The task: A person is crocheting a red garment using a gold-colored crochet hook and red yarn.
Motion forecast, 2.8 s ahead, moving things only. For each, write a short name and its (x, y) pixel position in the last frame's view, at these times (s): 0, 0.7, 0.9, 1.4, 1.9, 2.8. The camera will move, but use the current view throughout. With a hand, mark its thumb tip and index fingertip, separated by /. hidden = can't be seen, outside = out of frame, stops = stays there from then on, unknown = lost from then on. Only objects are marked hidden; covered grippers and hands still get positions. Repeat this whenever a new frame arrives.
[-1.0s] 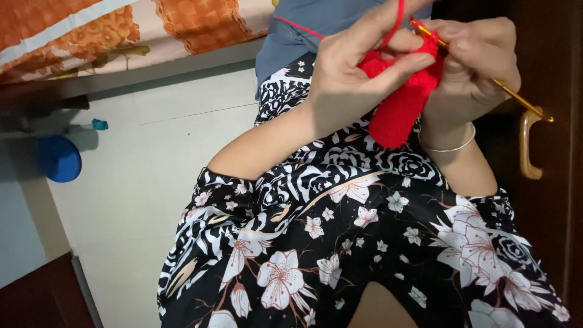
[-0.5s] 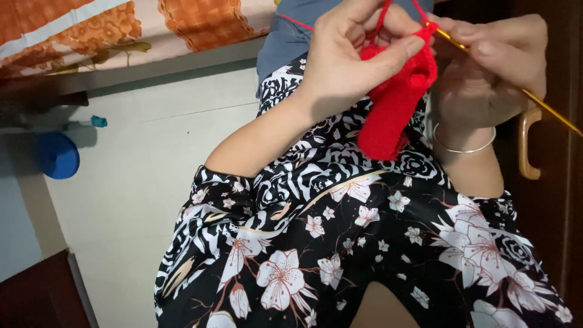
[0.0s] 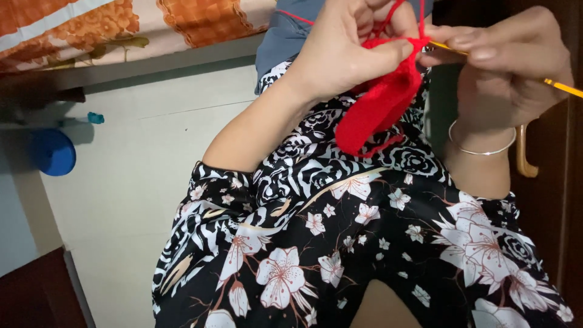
gold crochet hook: (512, 69) (508, 70) (504, 66) (512, 74) (510, 41) hidden
red crochet piece with yarn: (383, 95) (415, 90) (416, 89) (391, 97) (385, 94) (418, 69)
left hand: (411, 44)/(411, 42) (427, 47)/outside (428, 48)/outside (419, 40)/(416, 38) (418, 42)/(412, 42) (427, 23)/outside
right hand: (490, 62)/(472, 58) (485, 53)/(487, 44) (485, 44)/(488, 41) (489, 56)/(482, 46) (510, 31)/(500, 30) unknown

